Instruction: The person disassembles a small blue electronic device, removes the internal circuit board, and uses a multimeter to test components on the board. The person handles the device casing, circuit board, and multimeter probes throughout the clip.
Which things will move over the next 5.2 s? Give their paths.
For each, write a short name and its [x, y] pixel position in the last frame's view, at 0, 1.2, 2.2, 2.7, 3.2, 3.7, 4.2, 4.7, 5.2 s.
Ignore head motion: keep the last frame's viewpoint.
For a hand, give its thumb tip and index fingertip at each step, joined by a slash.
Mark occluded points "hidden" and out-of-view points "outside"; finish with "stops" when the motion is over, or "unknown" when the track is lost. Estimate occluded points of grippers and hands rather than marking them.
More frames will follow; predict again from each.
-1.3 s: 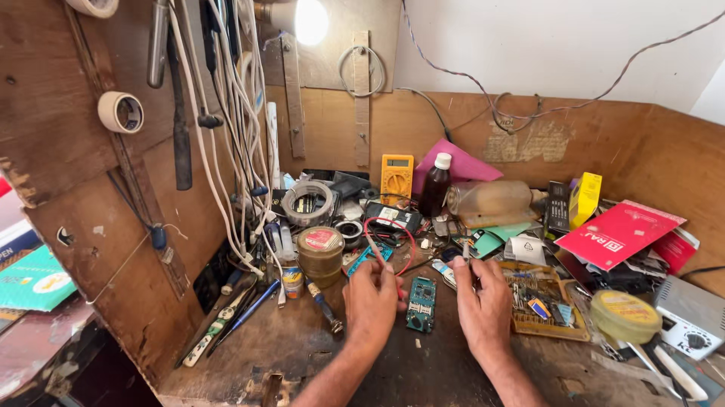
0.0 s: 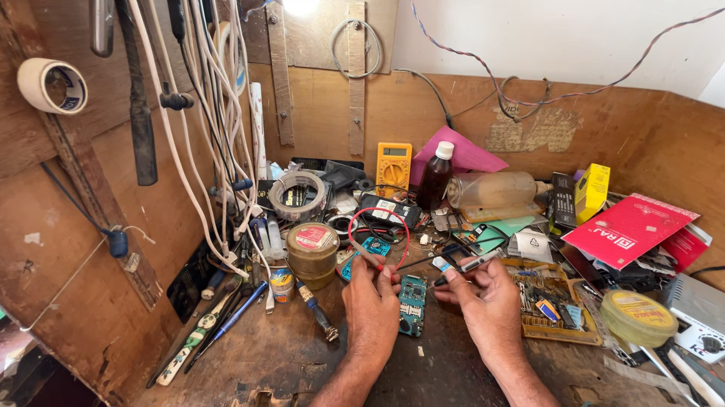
red multimeter probe: [378, 266] [380, 264] [381, 270] [380, 271] [411, 248] [436, 260] [451, 270] [444, 275] [443, 275]
black multimeter probe: [464, 268] [452, 271] [453, 276] [452, 276] [425, 255] [408, 271] [378, 270] stops
left hand: [385, 271]/[384, 263] [395, 271]/[388, 267] [390, 275]/[381, 262] [389, 275]/[382, 265] [410, 269]/[407, 254] [424, 280]/[419, 271] [381, 267]/[376, 262] [385, 274]/[374, 268] [383, 275]/[374, 267]
right hand: [453, 272]/[458, 265] [435, 273]/[445, 269] [436, 280]/[446, 272] [435, 280]/[446, 272] [428, 280]/[429, 261] [434, 278]/[429, 276] [448, 270]/[445, 268] [432, 281]/[434, 276] [427, 281]/[432, 277]

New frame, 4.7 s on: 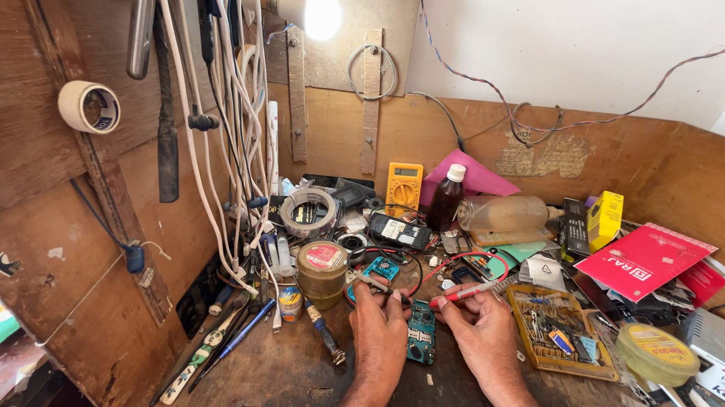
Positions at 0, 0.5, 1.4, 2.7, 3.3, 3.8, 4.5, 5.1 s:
red multimeter probe: [455, 296] [454, 297] [457, 297] [425, 282] [412, 243] [389, 262] stops
black multimeter probe: [386, 291] [387, 292] [386, 291] [405, 274] [395, 211] [371, 250] stops
teal phone circuit board: [420, 332] [420, 332] [420, 332] [420, 332] [420, 332] [433, 323] [420, 323] [424, 331]
left hand: [396, 294]/[385, 287] [395, 294]/[386, 285] [396, 295]/[385, 286] [425, 292]/[416, 277] [408, 219]/[381, 201] [436, 346]/[416, 294] [422, 345]/[396, 289] [442, 351]/[406, 291]
right hand: [443, 302]/[445, 297] [438, 302]/[443, 298] [439, 304]/[445, 300] [431, 312]/[428, 291] [463, 290]/[460, 287] [455, 312]/[460, 306] [466, 320]/[467, 310] [465, 321]/[465, 312]

